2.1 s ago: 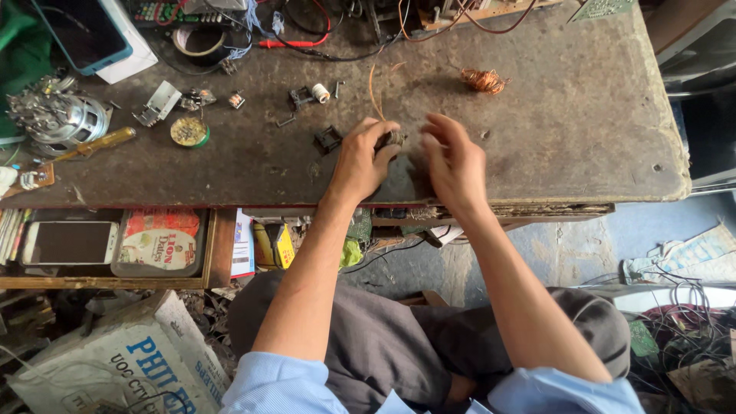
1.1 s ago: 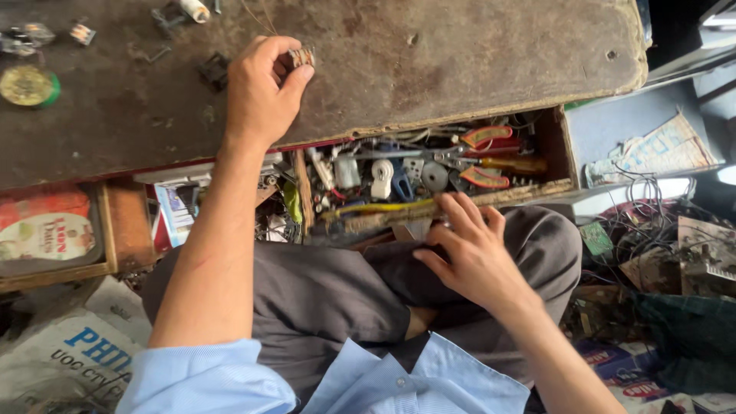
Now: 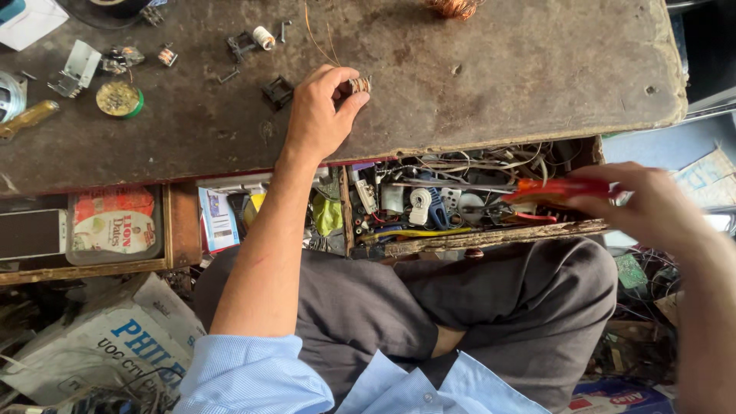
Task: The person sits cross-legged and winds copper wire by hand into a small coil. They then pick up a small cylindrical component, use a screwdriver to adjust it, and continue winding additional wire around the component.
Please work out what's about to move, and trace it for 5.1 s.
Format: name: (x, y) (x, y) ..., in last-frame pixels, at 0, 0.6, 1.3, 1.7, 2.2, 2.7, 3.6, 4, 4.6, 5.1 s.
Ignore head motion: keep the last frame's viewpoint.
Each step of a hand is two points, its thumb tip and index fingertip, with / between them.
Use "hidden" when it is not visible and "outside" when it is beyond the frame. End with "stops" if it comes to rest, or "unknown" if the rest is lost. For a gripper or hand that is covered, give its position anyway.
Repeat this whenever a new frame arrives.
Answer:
small wire-wound coil component: (360, 85) (357, 92) (360, 107) (363, 106) (368, 107) (369, 105) (375, 105) stops
long red-handled screwdriver: (517, 190) (647, 234) (463, 212) (446, 208) (512, 197) (467, 220) outside (316, 4) (303, 12) (304, 8)
left hand: (366, 94)/(357, 79) (368, 98)/(358, 84) (371, 112)/(357, 103) (373, 110)/(359, 101) (379, 115)/(372, 99) (380, 113)/(371, 98) (385, 116)/(378, 101) stops
right hand: (586, 210)/(588, 181) (654, 274)/(648, 258) (469, 267)/(481, 233) (472, 255)/(479, 223) (584, 245)/(599, 212) (562, 210)/(643, 152) (432, 51)/(448, 34) (372, 37)/(389, 14) (377, 37)/(378, 13) (361, 35)/(366, 18)

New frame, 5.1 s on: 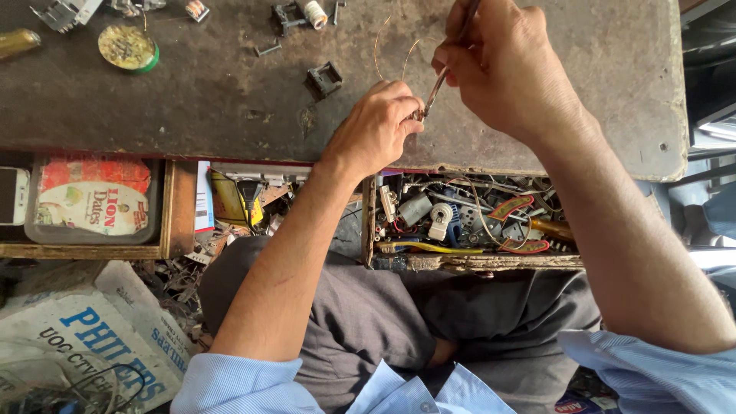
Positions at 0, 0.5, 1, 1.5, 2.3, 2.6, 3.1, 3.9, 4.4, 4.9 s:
long red-handled screwdriver: (465, 25) (429, 40) (530, 32) (655, 183) (573, 215) (548, 208) (530, 176) (499, 209) (434, 224) (435, 230)
left hand: (420, 126)/(420, 109) (421, 126)/(418, 112) (421, 125)/(418, 109) (420, 120)/(418, 101) (405, 119)/(424, 98) (405, 116)/(423, 99) (403, 120)/(428, 106) (417, 129)/(411, 106) (408, 122)/(409, 102) (411, 123)/(418, 103)
right hand: (444, 48)/(458, 33) (419, 59)/(425, 37) (474, 67)/(493, 60) (666, 172)/(676, 140) (622, 245)/(704, 247) (591, 232)/(709, 260) (586, 202)/(677, 174) (567, 256)/(554, 231) (508, 263)/(479, 264) (499, 261)/(477, 273)

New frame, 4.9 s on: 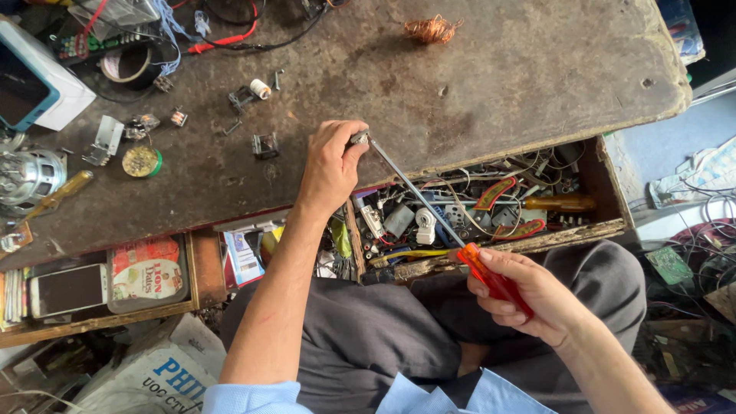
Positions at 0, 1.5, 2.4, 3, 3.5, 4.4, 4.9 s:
small wire-wound coil component: (360, 137) (398, 146) (391, 134) (391, 130) (383, 123) (383, 121) (388, 119)
long red-handled screwdriver: (451, 231) (476, 197) stops
small metal screw: hidden (502, 105) (497, 104) (292, 66) (289, 59) stops
left hand: (365, 144)/(362, 125) (401, 149)/(396, 133) (392, 132)/(388, 119) (395, 131)/(391, 112) (381, 126)/(367, 91) (379, 124)/(373, 99) (375, 121)/(373, 100)
right hand: (488, 251)/(470, 267) (505, 228)/(485, 208) (498, 113)/(507, 107) (288, 75)/(284, 62) (407, 136)/(405, 123) (395, 139)/(390, 106) (398, 126)/(393, 115)

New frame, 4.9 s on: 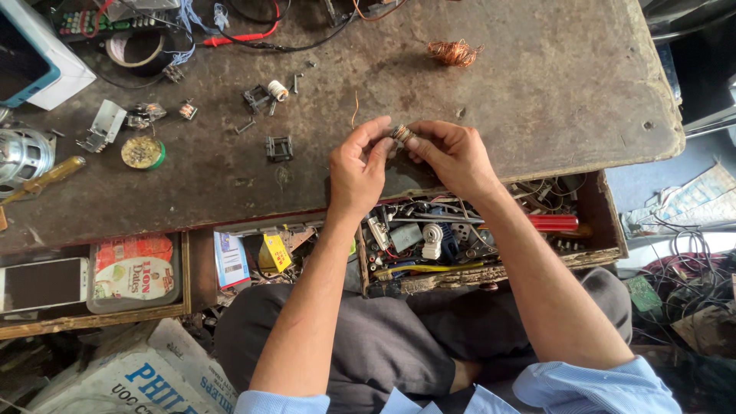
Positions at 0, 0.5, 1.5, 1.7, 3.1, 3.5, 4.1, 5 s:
small wire-wound coil component: (403, 135) (404, 136) (404, 133) (409, 125) (496, 200) (532, 191) (544, 212) hidden
left hand: (391, 136)/(390, 115) (391, 136)/(393, 120) (383, 138)/(385, 121) (386, 143)/(384, 109) (410, 194)/(398, 198) (415, 201)/(401, 202) (538, 195)/(505, 219) (481, 258)/(476, 239)
right hand: (412, 142)/(406, 131) (412, 154)/(408, 118) (409, 146)/(406, 122) (415, 134)/(409, 120) (517, 188)/(498, 183) (550, 188)/(536, 183) (557, 215)/(555, 198) outside

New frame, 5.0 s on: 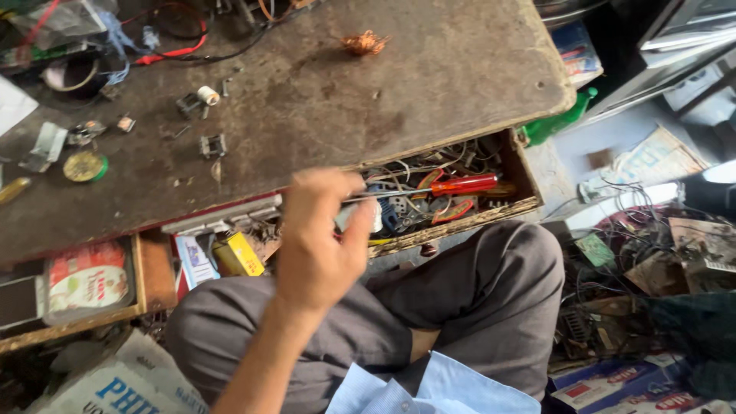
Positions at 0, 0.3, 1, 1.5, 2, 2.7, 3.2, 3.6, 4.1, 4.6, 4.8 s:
small wire-wound coil component: hidden hidden hidden hidden hidden (472, 246) (390, 238) (384, 217) (393, 220) (375, 238) (344, 202)
wooden tool drawer: (420, 195) (420, 195) (409, 180) stops
left hand: (371, 201)/(358, 183) (413, 262)/(404, 245) (396, 204)/(349, 177) (361, 82)/(363, 35) (388, 64)/(389, 10) (474, 213)/(477, 197) (389, 242)/(399, 224) (386, 218)/(392, 206) (398, 224)/(394, 215) (373, 241)/(369, 228) (346, 215)/(336, 202)
right hand: (635, 59)/(621, 46) outside/(730, 105) outside (735, 59)/(712, 72) (715, 68)/(692, 94) outside unknown

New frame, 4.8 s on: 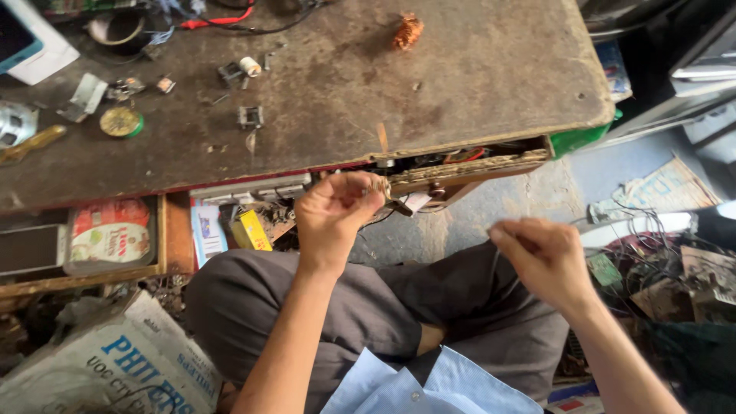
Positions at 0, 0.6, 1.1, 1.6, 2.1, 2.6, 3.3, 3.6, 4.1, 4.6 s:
small wire-wound coil component: (379, 186) (373, 187) (427, 201) (418, 202) (432, 225) (453, 248) (506, 199) (496, 226) (467, 238) (455, 219)
left hand: (379, 199)/(371, 186) (375, 193)/(372, 177) (425, 201)/(424, 192) (418, 210)/(415, 190) (403, 194)/(408, 196) (386, 171)/(384, 173) (256, 226)/(223, 221) (236, 204)/(217, 202) (462, 261)/(461, 223) (474, 251)/(473, 244)
right hand: (501, 231)/(499, 223) (637, 197)/(638, 194) (477, 281)/(475, 246) (467, 261)/(501, 182) (438, 236)/(441, 214) (462, 251)/(460, 230) (503, 212)/(512, 196) (504, 228)/(495, 216) (486, 228)/(477, 239) (479, 206)/(459, 219)

